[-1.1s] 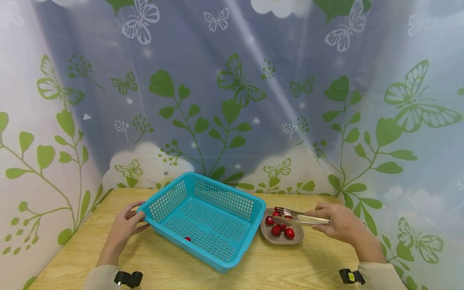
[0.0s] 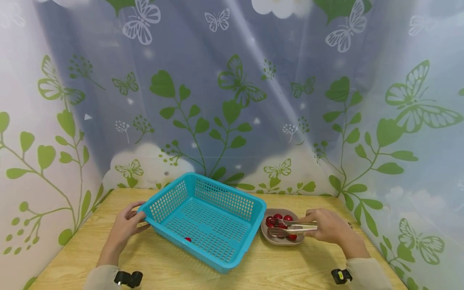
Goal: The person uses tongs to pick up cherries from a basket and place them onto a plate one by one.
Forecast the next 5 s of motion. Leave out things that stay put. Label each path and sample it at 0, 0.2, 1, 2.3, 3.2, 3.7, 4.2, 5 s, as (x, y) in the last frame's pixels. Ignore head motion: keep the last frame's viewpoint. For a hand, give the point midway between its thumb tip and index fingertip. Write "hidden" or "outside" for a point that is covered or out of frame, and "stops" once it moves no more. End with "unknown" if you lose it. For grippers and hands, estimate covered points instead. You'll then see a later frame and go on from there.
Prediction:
metal tongs: (295, 228) (296, 229) (299, 218) (283, 198) (245, 196) (230, 199) (218, 208) (197, 224)
right hand: (296, 226) (297, 227) (300, 217) (276, 196) (245, 195) (236, 197) (225, 204) (207, 216)

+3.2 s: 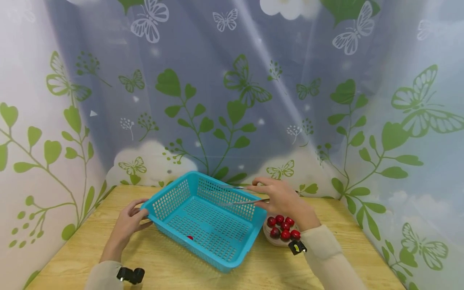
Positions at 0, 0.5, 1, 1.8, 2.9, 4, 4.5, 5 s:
metal tongs: (248, 196) (233, 199) (221, 207) (199, 223) (191, 221) (183, 218) (185, 215) (189, 202)
red cherry: (190, 238) (190, 238) (190, 238) (186, 236) (178, 230) (170, 225) (170, 223) (167, 208)
right hand: (248, 195) (239, 197) (228, 203) (210, 215) (201, 214) (193, 210) (195, 208) (201, 197)

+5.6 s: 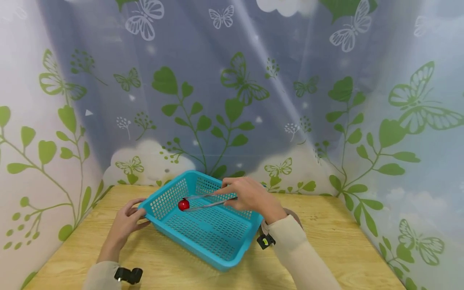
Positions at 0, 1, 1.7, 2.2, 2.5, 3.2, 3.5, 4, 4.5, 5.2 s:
metal tongs: (209, 201) (253, 210) (271, 211) (281, 209) (288, 208) (297, 208) (302, 207) (307, 212) (302, 217) (300, 223)
red cherry: (183, 205) (226, 208) (242, 206) (251, 203) (257, 202) (267, 201) (273, 200) (278, 204) (276, 211) (278, 217)
right hand: (220, 198) (261, 209) (277, 212) (287, 210) (293, 210) (301, 210) (306, 210) (310, 212) (306, 217) (304, 223)

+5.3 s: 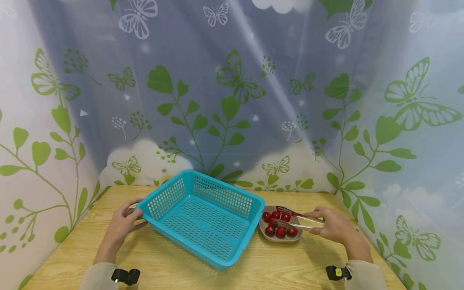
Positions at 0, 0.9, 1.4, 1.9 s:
metal tongs: (299, 221) (325, 213) (324, 214) (323, 219)
right hand: (301, 220) (326, 214) (327, 215) (324, 224)

